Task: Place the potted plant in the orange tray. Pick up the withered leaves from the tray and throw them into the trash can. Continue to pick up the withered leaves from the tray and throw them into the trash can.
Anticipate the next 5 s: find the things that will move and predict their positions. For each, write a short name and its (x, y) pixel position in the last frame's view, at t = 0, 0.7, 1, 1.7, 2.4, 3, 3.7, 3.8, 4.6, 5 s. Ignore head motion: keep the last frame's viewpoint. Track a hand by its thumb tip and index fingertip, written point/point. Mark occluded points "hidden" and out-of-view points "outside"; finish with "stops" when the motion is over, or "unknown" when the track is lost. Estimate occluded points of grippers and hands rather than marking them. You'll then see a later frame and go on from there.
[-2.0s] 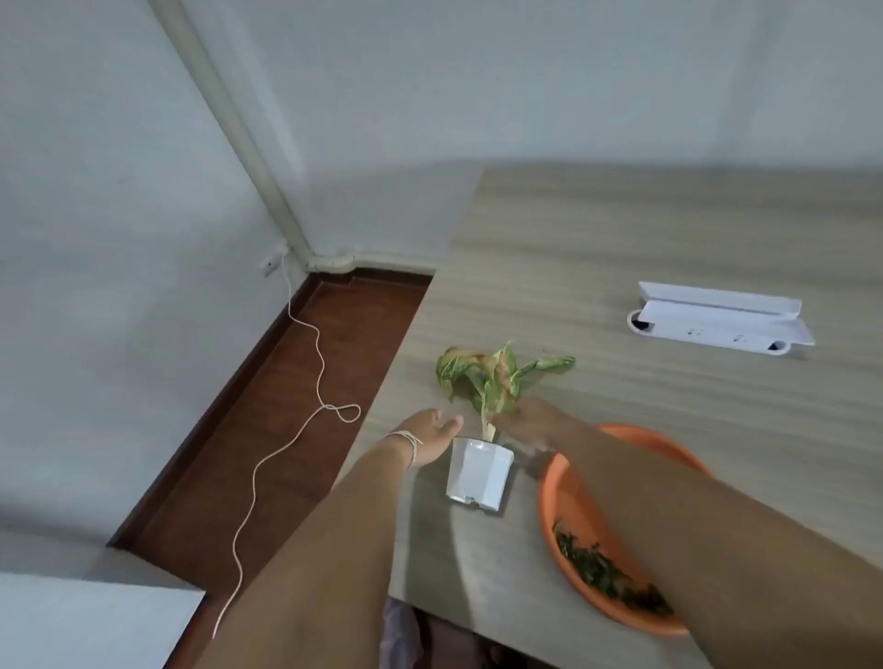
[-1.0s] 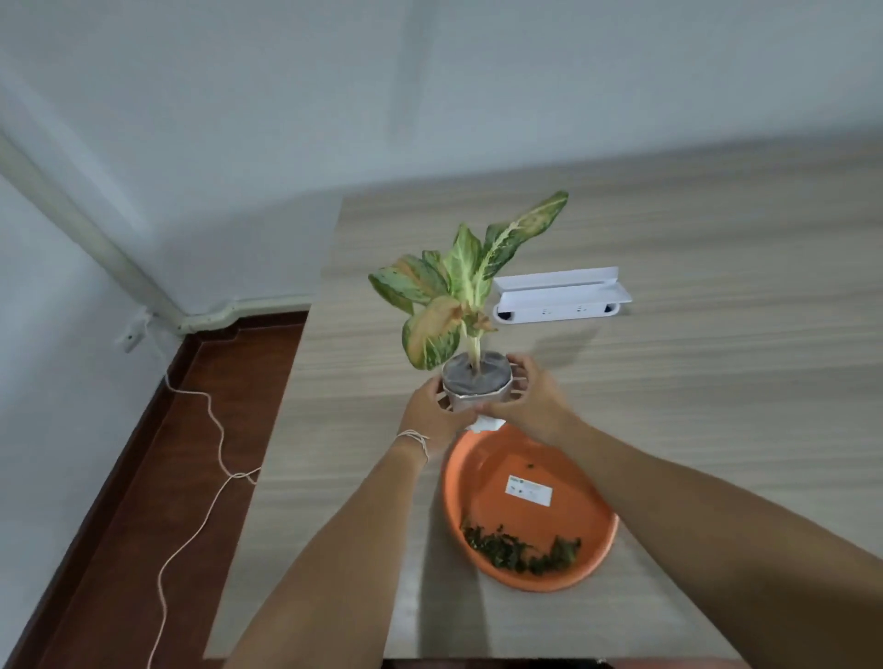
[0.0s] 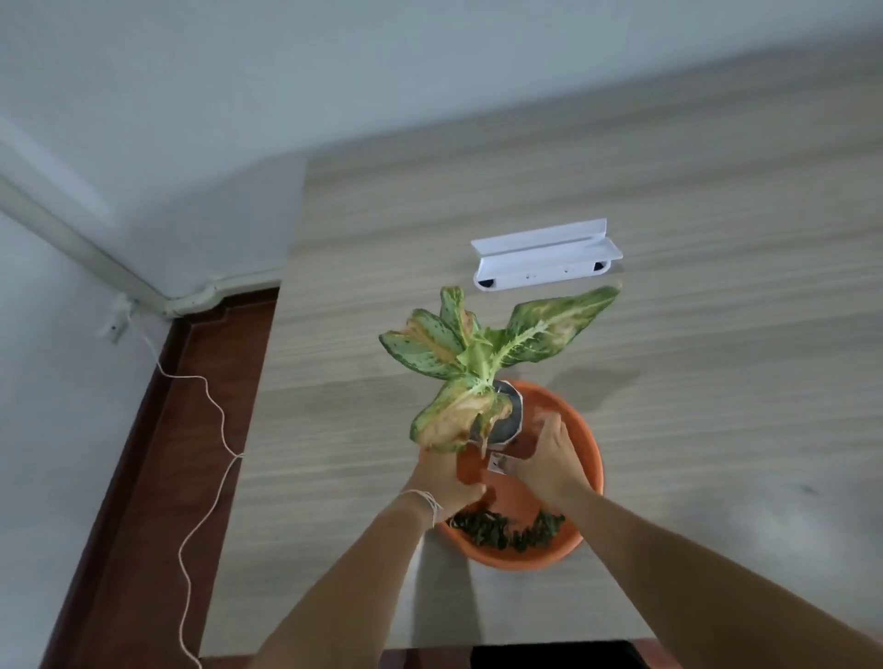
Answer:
clump of withered leaves: (480, 527) (481, 526) (481, 505) (307, 593) outside outside hidden hidden hidden hidden
clump of withered leaves: (508, 537) (508, 537) (508, 537) (508, 537) (508, 537) (508, 537) (508, 537) (508, 537) (517, 533) (504, 504)
left hand: (483, 484)/(481, 463) (471, 514)/(474, 515) (453, 504)/(472, 503) (286, 625)/(289, 614) outside outside (349, 560)/(349, 546) (411, 533)/(411, 517) (497, 529)/(507, 526) (474, 512)/(481, 511)
right hand: (494, 461)/(527, 422) (505, 519)/(498, 524) (505, 513)/(501, 514) (345, 576)/(337, 578) outside outside (404, 530)/(405, 533) (468, 505)/(472, 505) (551, 523)/(547, 523) (537, 492)/(524, 491)

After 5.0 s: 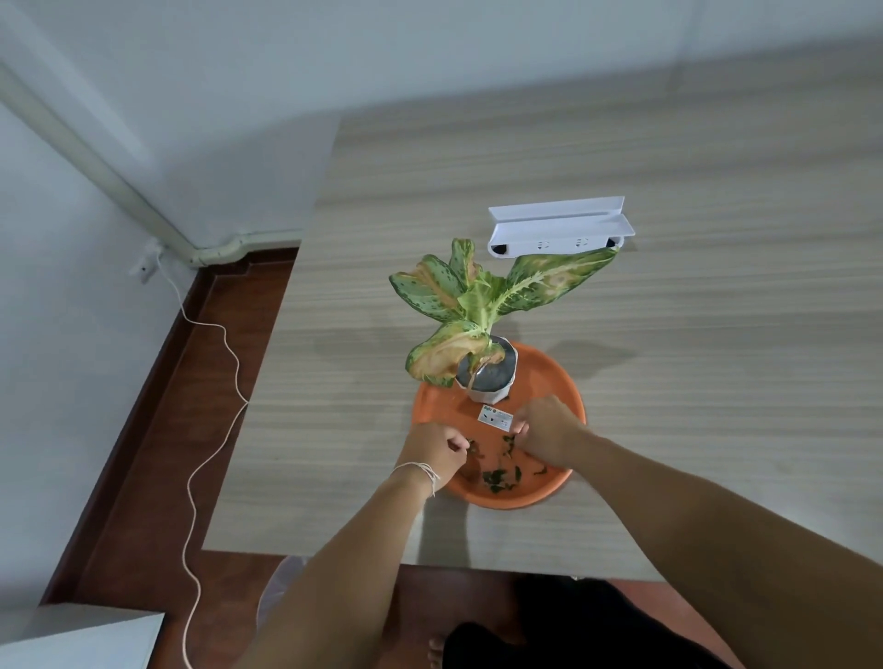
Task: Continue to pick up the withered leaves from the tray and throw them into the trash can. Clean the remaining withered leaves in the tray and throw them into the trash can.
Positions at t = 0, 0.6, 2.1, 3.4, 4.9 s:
clump of withered leaves: (490, 447) (333, 500) outside hidden hidden
clump of withered leaves: (498, 479) (498, 479) (498, 479) (502, 467) (154, 656)
left hand: (461, 450)/(468, 450) (299, 532)/(304, 526) (135, 634)/(141, 625) (496, 468)/(493, 463) outside/(159, 662)
right hand: (522, 438)/(510, 438) (366, 481)/(359, 482) (215, 568)/(213, 572) (513, 466)/(510, 464) (207, 596)/(203, 598)

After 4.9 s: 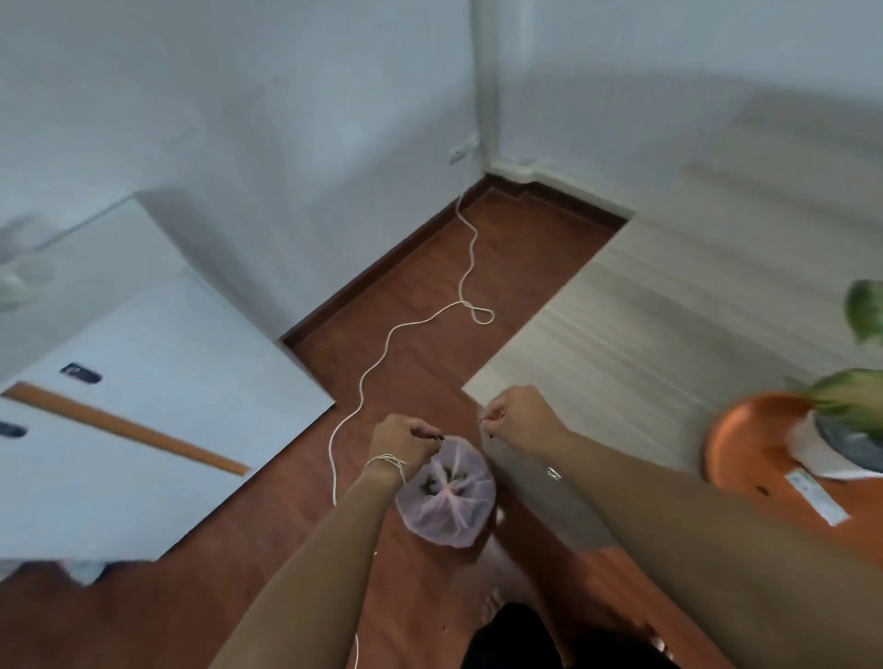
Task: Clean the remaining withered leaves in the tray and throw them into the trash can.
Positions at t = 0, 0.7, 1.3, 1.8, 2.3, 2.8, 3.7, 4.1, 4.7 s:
clump of withered leaves: (439, 437) (420, 465) hidden hidden hidden hidden hidden hidden hidden
small withered leaf scraps: hidden hidden outside hidden hidden hidden hidden (413, 439) hidden
left hand: (434, 450)/(441, 443) (394, 450)/(400, 435) (609, 426)/(607, 407) (795, 530)/(801, 501) (770, 515)/(769, 517) (788, 541)/(787, 540) (521, 448)/(528, 447) (394, 452)/(402, 450) (425, 418)/(430, 417)
right hand: (488, 427)/(483, 426) (448, 442)/(454, 455) (673, 466)/(676, 475) (862, 584)/(875, 574) (879, 571)/(848, 560) (876, 581)/(853, 571) (589, 431)/(579, 432) (429, 429)/(428, 434) (496, 403)/(502, 413)

